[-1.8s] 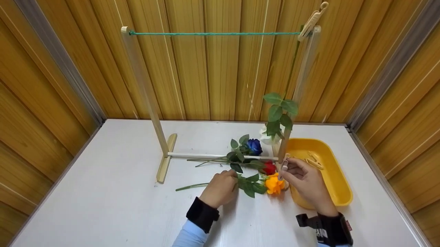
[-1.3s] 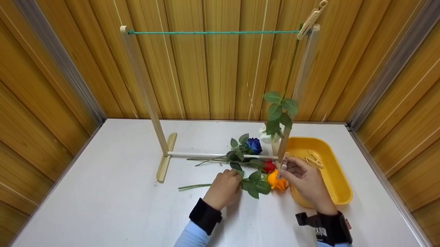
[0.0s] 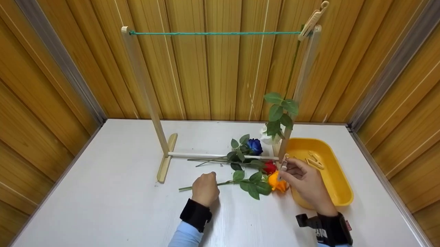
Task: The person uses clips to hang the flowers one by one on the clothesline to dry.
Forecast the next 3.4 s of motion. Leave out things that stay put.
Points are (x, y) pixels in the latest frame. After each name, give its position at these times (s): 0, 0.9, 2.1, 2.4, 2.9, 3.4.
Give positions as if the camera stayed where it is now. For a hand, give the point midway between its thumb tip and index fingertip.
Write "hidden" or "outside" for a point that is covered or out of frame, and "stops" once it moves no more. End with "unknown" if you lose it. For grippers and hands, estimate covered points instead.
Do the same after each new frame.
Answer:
orange rose: (245, 181) (245, 179) (237, 171) (234, 170) (232, 170) hidden
left hand: (216, 186) (217, 177) (215, 160) (214, 156) (215, 154) unknown

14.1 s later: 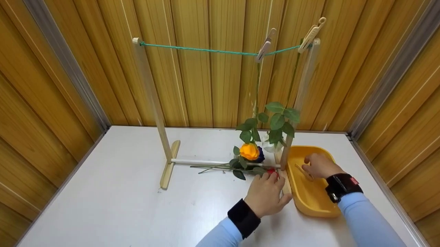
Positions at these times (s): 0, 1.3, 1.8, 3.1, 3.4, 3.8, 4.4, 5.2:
beige clothespin: (303, 171) (300, 162) (294, 160) (269, 173) (266, 174) (268, 174) (271, 175) (276, 173)
left hand: (292, 189) (286, 186) (277, 180) (268, 187) (268, 187) (266, 187) (268, 189) (230, 173)
right hand: (308, 168) (306, 170) (298, 164) (268, 178) (266, 179) (266, 179) (270, 178) (276, 177)

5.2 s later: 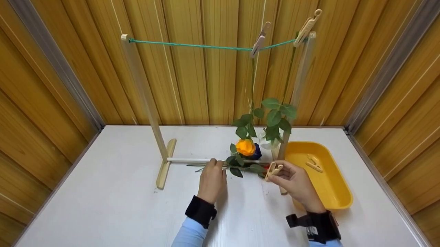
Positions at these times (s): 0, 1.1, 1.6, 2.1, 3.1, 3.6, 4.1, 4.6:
blue rose: (239, 156) (234, 156) (220, 151) (206, 148) (231, 152) (243, 174) (244, 189) (243, 188)
beige clothespin: (273, 171) (274, 171) (275, 171) (276, 171) (283, 167) (286, 165) (283, 165) (279, 168)
left hand: (227, 171) (213, 177) (207, 173) (192, 171) (200, 171) (212, 179) (216, 188) (217, 188)
right hand: (273, 174) (274, 174) (274, 174) (275, 173) (283, 169) (286, 167) (282, 170) (279, 172)

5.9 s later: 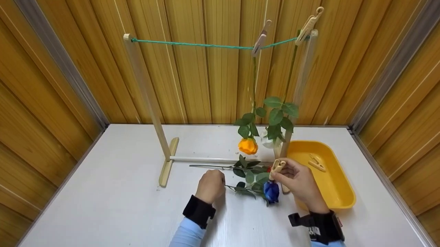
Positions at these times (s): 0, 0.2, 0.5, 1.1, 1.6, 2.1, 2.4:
blue rose: (244, 189) (243, 191) (238, 188) (236, 176) (232, 176) (232, 171) hidden
beige clothespin: (277, 168) (277, 168) (276, 169) (276, 169) (276, 166) (275, 147) hidden
left hand: (224, 187) (224, 184) (225, 176) (223, 159) (228, 157) (233, 153) unknown
right hand: (276, 172) (276, 172) (276, 172) (276, 172) (276, 168) (275, 152) unknown

